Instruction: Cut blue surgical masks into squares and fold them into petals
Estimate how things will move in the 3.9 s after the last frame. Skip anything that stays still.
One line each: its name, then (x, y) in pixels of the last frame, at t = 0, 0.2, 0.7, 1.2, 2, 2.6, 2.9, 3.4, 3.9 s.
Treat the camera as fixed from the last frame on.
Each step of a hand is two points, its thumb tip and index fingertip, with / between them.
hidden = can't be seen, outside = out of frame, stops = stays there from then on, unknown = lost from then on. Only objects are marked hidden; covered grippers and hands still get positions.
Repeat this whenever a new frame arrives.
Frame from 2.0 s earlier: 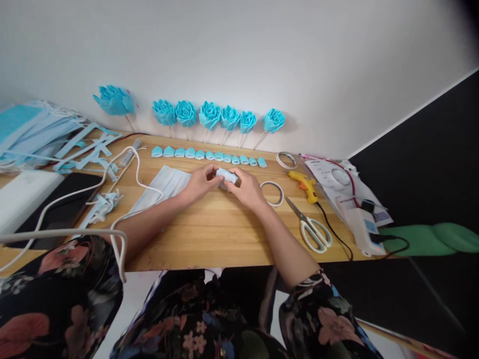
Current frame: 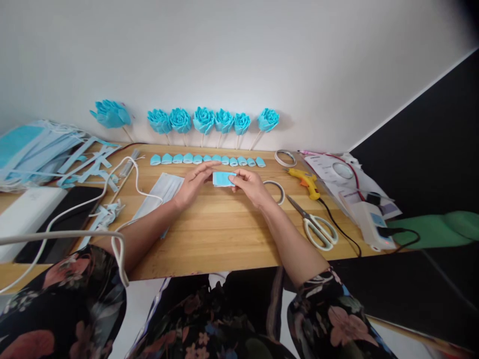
left hand: (214, 170)/(222, 167) (225, 177)/(224, 169) (218, 180)/(219, 181) (223, 173)/(222, 177) (223, 172)/(218, 178) (227, 163)/(220, 178) (224, 172)/(216, 180) (231, 170)/(223, 179) (224, 166)/(220, 178)
right hand: (226, 177)/(231, 181) (227, 177)/(229, 180) (236, 166)/(230, 172) (226, 178)/(228, 183) (227, 179)/(229, 184) (229, 175)/(227, 159) (232, 173)/(230, 160) (231, 172)/(226, 171) (234, 171)/(235, 170)

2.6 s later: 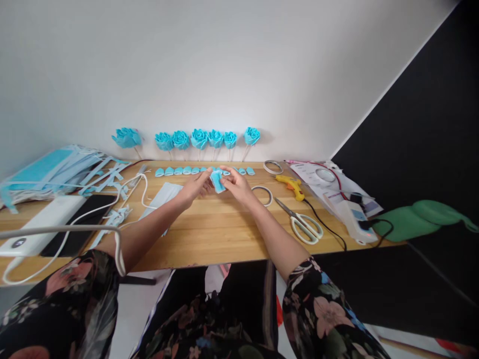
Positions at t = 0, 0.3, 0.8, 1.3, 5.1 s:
small blue and white mask square: (217, 181) (216, 182) (218, 179) (221, 178) (219, 196)
right hand: (220, 180)/(218, 168) (223, 179)/(221, 168) (221, 175)/(218, 177) (223, 175)/(226, 176) (225, 190)/(219, 186)

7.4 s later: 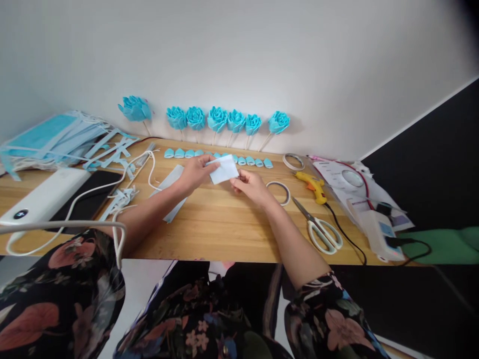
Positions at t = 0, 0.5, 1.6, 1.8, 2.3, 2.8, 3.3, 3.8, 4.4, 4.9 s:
small blue and white mask square: (224, 169) (223, 186) (230, 170) (225, 172) (216, 173) (217, 173) (226, 174) (222, 175) (225, 175) (220, 173)
left hand: (220, 164)/(217, 168) (221, 179)/(218, 183) (213, 164)/(212, 169) (218, 160)/(227, 180) (216, 173)/(221, 170) (219, 177)/(223, 171) (217, 165)/(216, 157) (223, 175)/(222, 183) (220, 171)/(227, 182) (213, 165)/(224, 172)
right hand: (229, 179)/(233, 183) (229, 179)/(227, 177) (242, 168)/(240, 171) (236, 171)/(232, 175) (230, 179)/(224, 174) (229, 178)/(226, 178) (236, 172)/(235, 175) stops

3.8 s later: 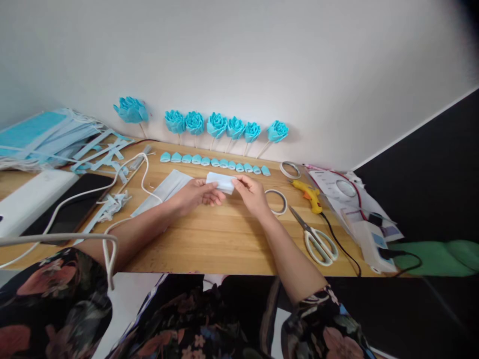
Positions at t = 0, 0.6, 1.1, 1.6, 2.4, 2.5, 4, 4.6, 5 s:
left hand: (222, 183)/(220, 191) (218, 178)/(225, 190) (211, 172)/(222, 179) (220, 177)/(223, 191) stops
right hand: (233, 180)/(230, 181) (234, 179)/(231, 182) (235, 178)/(233, 182) (234, 180)/(234, 185) (240, 174)/(235, 173) (236, 176)/(234, 176) (233, 181)/(232, 183) (225, 192)/(213, 174) (235, 183)/(226, 181)

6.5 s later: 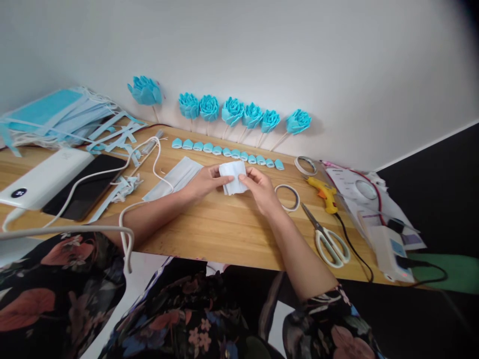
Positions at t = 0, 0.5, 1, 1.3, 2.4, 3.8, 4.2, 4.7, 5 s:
left hand: (236, 177)/(235, 170) (233, 172)/(229, 172) (230, 176)/(229, 182) (227, 166)/(233, 168) (235, 175)/(226, 181) (233, 178)/(232, 171) (234, 180)/(233, 158) (229, 180)/(232, 162) (233, 182)/(234, 166)
right hand: (239, 175)/(238, 177) (237, 177)/(240, 181) (247, 169)/(239, 178) (236, 178)/(237, 184) (238, 178)/(236, 179) (237, 177)/(237, 185) (235, 180)/(234, 176) (232, 182)/(235, 181) (235, 179)/(235, 179)

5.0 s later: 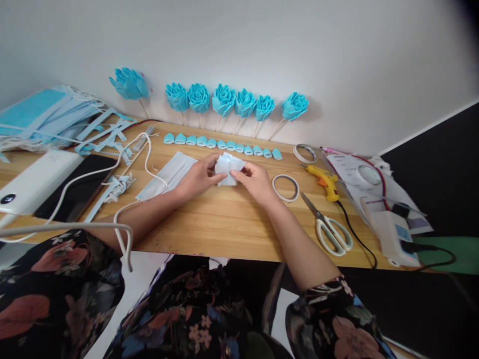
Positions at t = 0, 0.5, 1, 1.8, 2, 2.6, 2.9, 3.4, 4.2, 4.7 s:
left hand: (228, 175)/(228, 159) (225, 167)/(219, 172) (229, 169)/(224, 169) (222, 170)/(222, 172) (224, 172)/(224, 177) (229, 172)/(225, 177) (230, 171)/(224, 176) (232, 172)/(227, 176) (227, 169)/(226, 169) (226, 174)/(227, 157)
right hand: (230, 172)/(231, 172) (229, 170)/(231, 168) (229, 171)/(233, 176) (241, 161)/(235, 161) (237, 162)/(232, 170) (232, 169)/(232, 173) (236, 166)/(235, 171) (234, 169)/(236, 169) (235, 172)/(231, 169) (237, 165)/(230, 162)

